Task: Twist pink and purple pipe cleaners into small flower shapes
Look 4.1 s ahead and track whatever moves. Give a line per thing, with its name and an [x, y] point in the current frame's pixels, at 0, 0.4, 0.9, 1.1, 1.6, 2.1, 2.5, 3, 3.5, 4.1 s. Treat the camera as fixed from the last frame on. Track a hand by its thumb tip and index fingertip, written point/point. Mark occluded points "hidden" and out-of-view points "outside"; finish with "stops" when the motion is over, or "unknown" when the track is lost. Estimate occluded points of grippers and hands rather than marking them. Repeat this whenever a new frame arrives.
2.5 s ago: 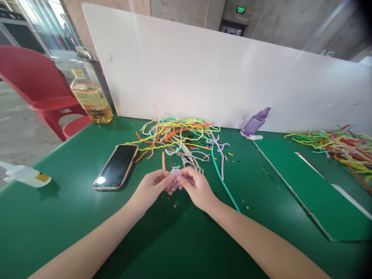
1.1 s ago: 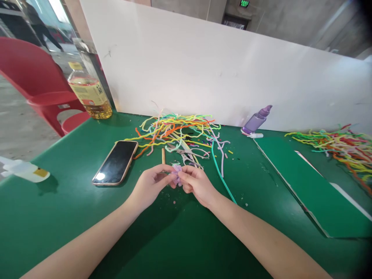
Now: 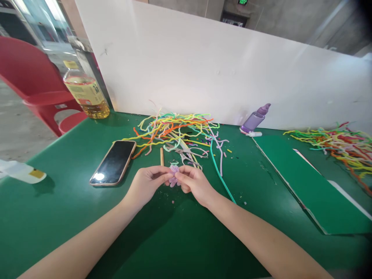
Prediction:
left hand: [174, 175]/[175, 175] [174, 175]/[175, 175] [175, 174]/[178, 172] [174, 173]/[175, 179] [174, 174]/[174, 176] [172, 175]/[173, 179] [173, 175]/[173, 179] [168, 168]/[175, 168] [175, 176]/[174, 184] [169, 172]/[170, 172]
right hand: [177, 173]/[176, 177] [176, 173]/[176, 177] [176, 173]/[176, 178] [173, 178]/[173, 180] [177, 175]/[173, 179] [178, 173]/[173, 176] [174, 174]/[172, 181] [179, 173]/[177, 178] [179, 182]/[174, 180] [180, 174]/[178, 178]

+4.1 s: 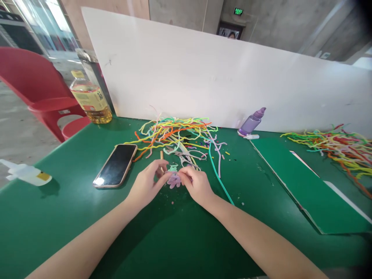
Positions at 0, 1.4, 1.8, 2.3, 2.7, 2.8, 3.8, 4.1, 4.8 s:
left hand: [169, 173]/[169, 173] [169, 168]/[170, 174] [171, 171]/[173, 173] [173, 175]/[175, 176] [173, 175]/[175, 178] [173, 175]/[174, 177] [173, 176]/[174, 176] [166, 167]/[171, 177] [174, 179]/[176, 189]
right hand: [179, 175]/[177, 179] [175, 178]/[173, 180] [175, 177]/[174, 177] [176, 175]/[174, 177] [177, 174]/[177, 178] [176, 174]/[176, 178] [173, 178]/[176, 183] [175, 174]/[174, 176] [172, 179]/[173, 183]

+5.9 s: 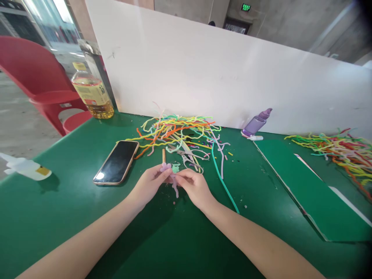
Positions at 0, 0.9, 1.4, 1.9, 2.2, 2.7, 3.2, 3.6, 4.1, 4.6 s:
left hand: [173, 170]/[174, 176] [173, 170]/[175, 175] [178, 176]/[177, 182] [172, 170]/[170, 174] [173, 171]/[171, 174] [178, 176]/[177, 180] [177, 178]/[177, 182] [179, 180]/[179, 183] [176, 175]/[175, 178] [176, 176]/[175, 183]
right hand: [177, 177]/[173, 178] [181, 176]/[178, 177] [184, 176]/[183, 181] [184, 175]/[182, 174] [183, 175]/[181, 173] [182, 177]/[178, 174] [183, 178]/[178, 179] [182, 179]/[179, 181] [180, 180]/[179, 179] [178, 183]/[175, 183]

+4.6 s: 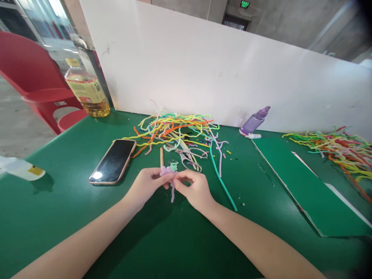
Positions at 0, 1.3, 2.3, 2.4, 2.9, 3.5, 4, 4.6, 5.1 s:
left hand: [174, 175]/[173, 181] [173, 174]/[168, 184] [177, 183]/[172, 194] [177, 181]/[172, 194] [173, 172]/[164, 187] [174, 174]/[165, 192] [171, 173]/[163, 190] [168, 170]/[164, 186] [168, 164]/[169, 170]
right hand: [176, 182]/[173, 182] [172, 183]/[176, 185] [175, 188]/[181, 192] [175, 188]/[180, 193] [171, 183]/[175, 186] [173, 180]/[176, 191] [172, 180]/[172, 188] [175, 179]/[171, 180] [177, 177]/[171, 177]

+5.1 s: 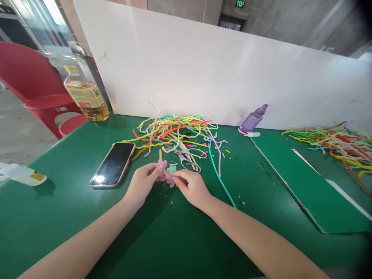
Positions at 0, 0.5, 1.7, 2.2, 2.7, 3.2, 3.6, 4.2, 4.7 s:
left hand: [166, 165]/[168, 171] [170, 171]/[171, 180] [175, 176]/[175, 180] [174, 174]/[174, 181] [173, 175]/[174, 182] [173, 174]/[174, 182] [169, 172]/[168, 181] [170, 172]/[166, 186] [169, 170]/[165, 182]
right hand: [176, 179]/[169, 178] [177, 176]/[173, 177] [178, 176]/[174, 176] [178, 175]/[175, 175] [178, 176]/[175, 174] [176, 179]/[173, 180] [177, 178]/[172, 174] [175, 179]/[171, 180] [180, 172]/[171, 177]

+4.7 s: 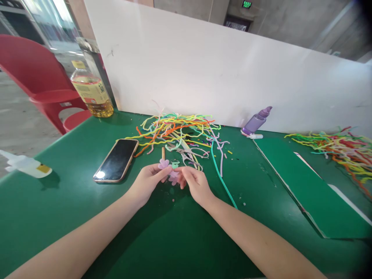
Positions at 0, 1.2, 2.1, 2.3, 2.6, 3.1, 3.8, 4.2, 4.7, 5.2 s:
left hand: [172, 168]/[168, 179] [174, 171]/[173, 178] [174, 174]/[175, 175] [174, 173]/[175, 174] [174, 173]/[175, 171] [175, 170]/[174, 179] [176, 173]/[176, 168] [174, 171]/[171, 180] [174, 172]/[177, 174] [176, 173]/[175, 179]
right hand: [183, 170]/[174, 174] [178, 178]/[174, 181] [177, 176]/[179, 181] [175, 177]/[178, 180] [177, 180]/[174, 181] [176, 177]/[174, 181] [178, 171]/[181, 180] [174, 178]/[176, 184] [176, 180]/[176, 182] [178, 175]/[175, 173]

